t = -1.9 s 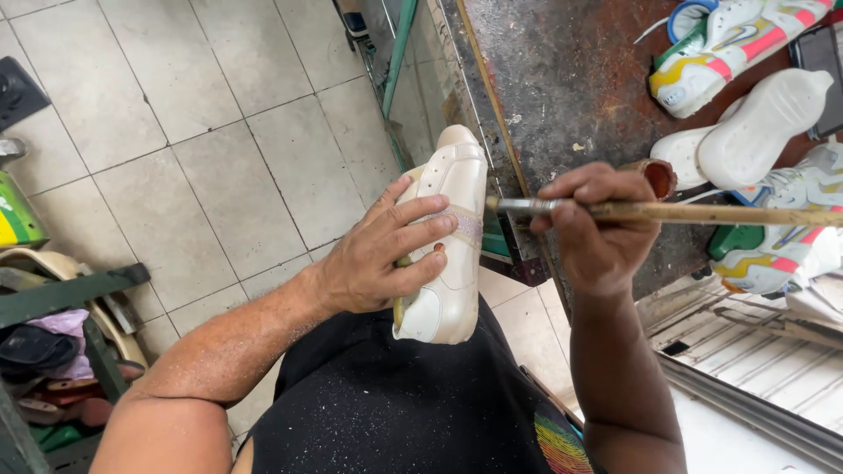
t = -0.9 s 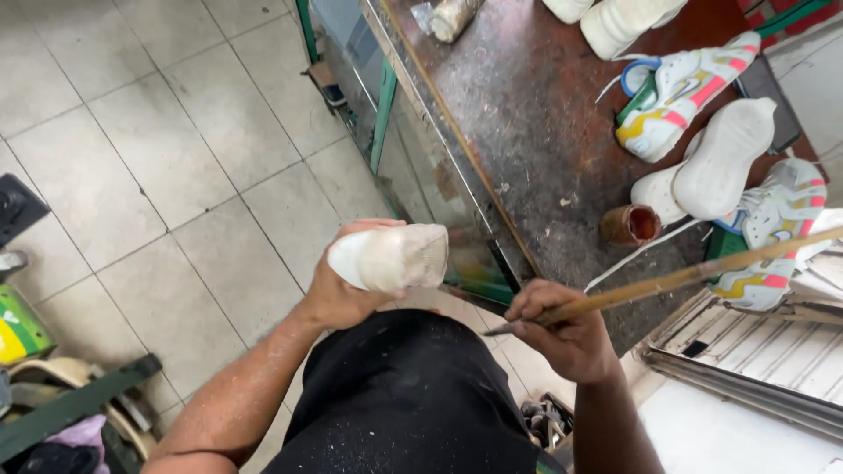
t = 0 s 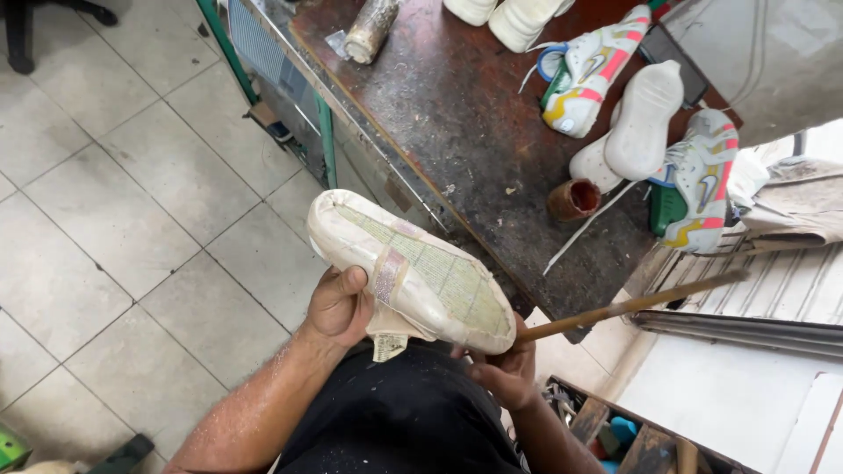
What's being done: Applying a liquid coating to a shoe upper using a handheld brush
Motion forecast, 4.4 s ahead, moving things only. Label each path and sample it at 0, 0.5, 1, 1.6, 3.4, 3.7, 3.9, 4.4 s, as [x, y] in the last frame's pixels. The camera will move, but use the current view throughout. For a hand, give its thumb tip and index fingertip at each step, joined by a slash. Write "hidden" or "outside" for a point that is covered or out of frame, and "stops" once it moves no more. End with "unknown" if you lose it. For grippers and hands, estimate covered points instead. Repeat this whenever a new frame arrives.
cream shoe upper: [411, 274] [464, 313] [455, 354] [443, 149] outside stops
long wooden-handled brush: [619, 309] [683, 313] [672, 287] [625, 252] hidden hidden hidden hidden
left hand: [363, 272]/[384, 232] [420, 366]/[428, 288] [413, 454]/[402, 353] [399, 212]/[369, 157] outside outside outside outside
right hand: [470, 368]/[482, 308] [505, 364]/[524, 312] [519, 369]/[529, 312] [506, 272]/[518, 250] unknown

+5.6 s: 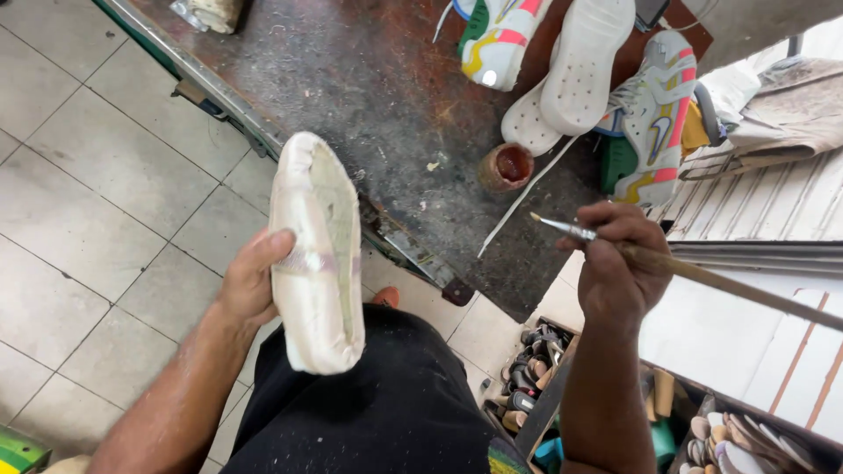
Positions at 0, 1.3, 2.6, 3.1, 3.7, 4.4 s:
cream shoe upper: [316, 253] [358, 282] [412, 351] [408, 351] [398, 342] [397, 333]
long wooden-handled brush: [685, 270] [647, 60] [589, 121] [588, 209] [571, 252] [567, 276]
left hand: [292, 238]/[323, 221] [329, 273]/[348, 249] [415, 344]/[403, 261] [409, 340]/[397, 265] [388, 327]/[389, 265] [383, 311]/[388, 266]
right hand: [600, 239]/[601, 236] [523, 153]/[530, 146] [499, 168]/[523, 134] [503, 258]/[538, 228] [478, 287]/[497, 274] [459, 309]/[477, 305]

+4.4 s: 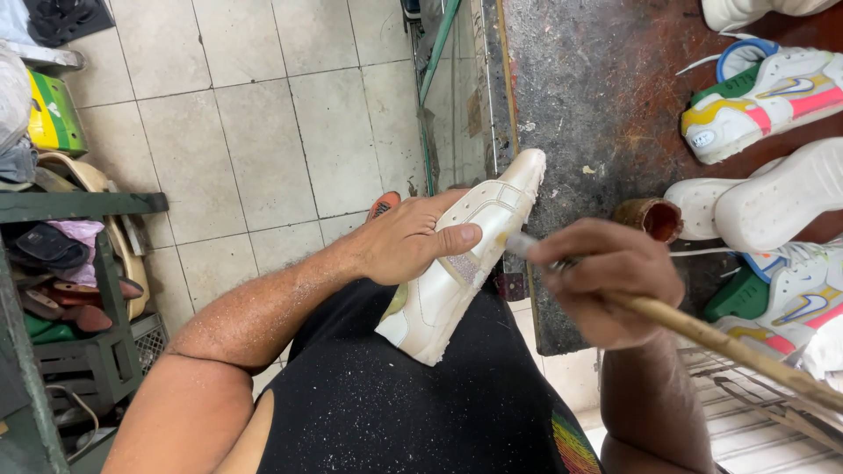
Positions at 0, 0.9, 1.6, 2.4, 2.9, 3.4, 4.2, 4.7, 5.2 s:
cream shoe upper: [462, 258] [463, 260] [460, 272] [457, 274] [459, 275] [454, 269] [445, 247] stops
long wooden-handled brush: [674, 320] [703, 280] [759, 188] [776, 183] [712, 210] [691, 293] outside outside outside
left hand: [477, 228]/[490, 208] [480, 233]/[493, 205] [474, 248]/[498, 210] [461, 258]/[493, 216] [473, 258]/[499, 214] [469, 241]/[489, 205] [448, 250]/[452, 222] [449, 239]/[450, 214] [449, 247]/[447, 220]
right hand: [544, 276]/[564, 284] [577, 250]/[605, 257] [616, 181]/[652, 181] [639, 192]/[669, 184] [606, 216]/[642, 205] [537, 289]/[562, 284] [677, 216]/[690, 211] [678, 208]/[689, 208] [755, 230]/[769, 236]

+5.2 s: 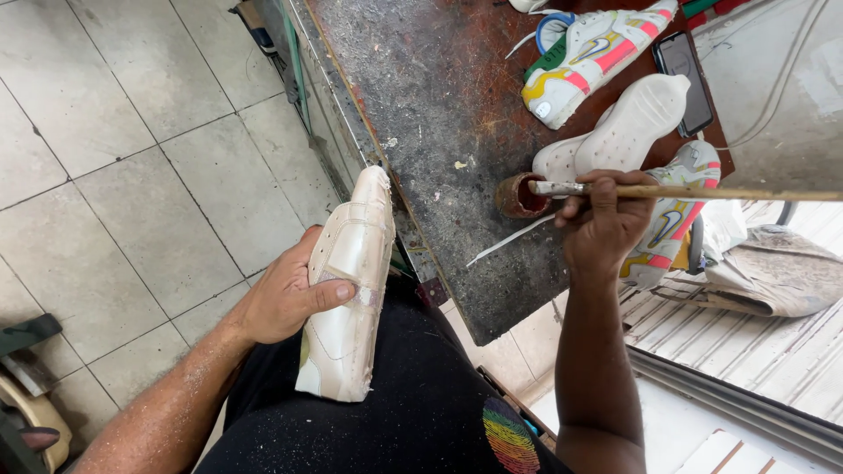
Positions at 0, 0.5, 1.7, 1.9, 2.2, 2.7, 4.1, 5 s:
long wooden-handled brush: [685, 192] [561, 269] [510, 354] [504, 314] [498, 289] [504, 257] [458, 257] [506, 290]
left hand: [352, 284]/[346, 257] [351, 276]/[363, 247] [361, 268]/[363, 242] [359, 267]/[361, 240] [356, 265]/[360, 237] [351, 269]/[362, 240] [348, 260]/[348, 260] [345, 263]/[353, 255]
right hand: [609, 176]/[621, 178] [574, 259]/[544, 265] [398, 349]/[410, 350] [407, 326]/[420, 333] [405, 300]/[418, 298] [406, 255]/[422, 255] [377, 315]/[394, 293] [413, 315]/[432, 310]

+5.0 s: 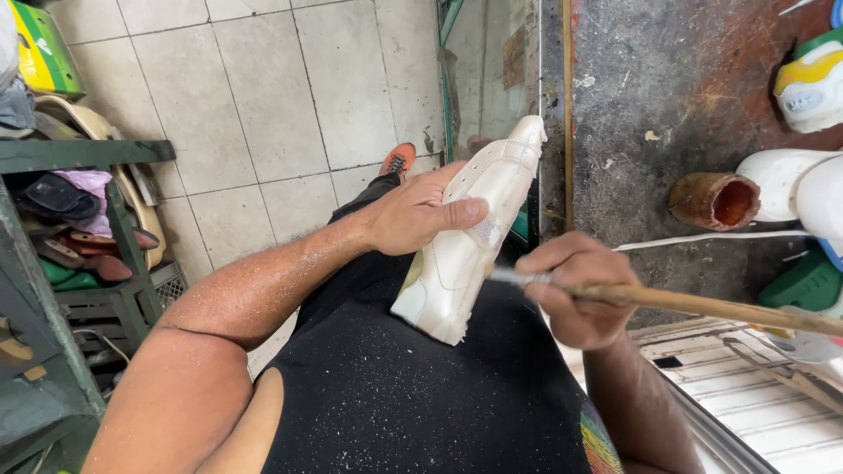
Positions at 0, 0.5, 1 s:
long wooden-handled brush: [665, 300] [722, 228] [748, 206]
left hand: [484, 200]/[486, 192] [494, 208]/[502, 193] [499, 218]/[504, 191]
right hand: [535, 281]/[560, 285] [586, 201]/[615, 212] [597, 186]/[635, 192]

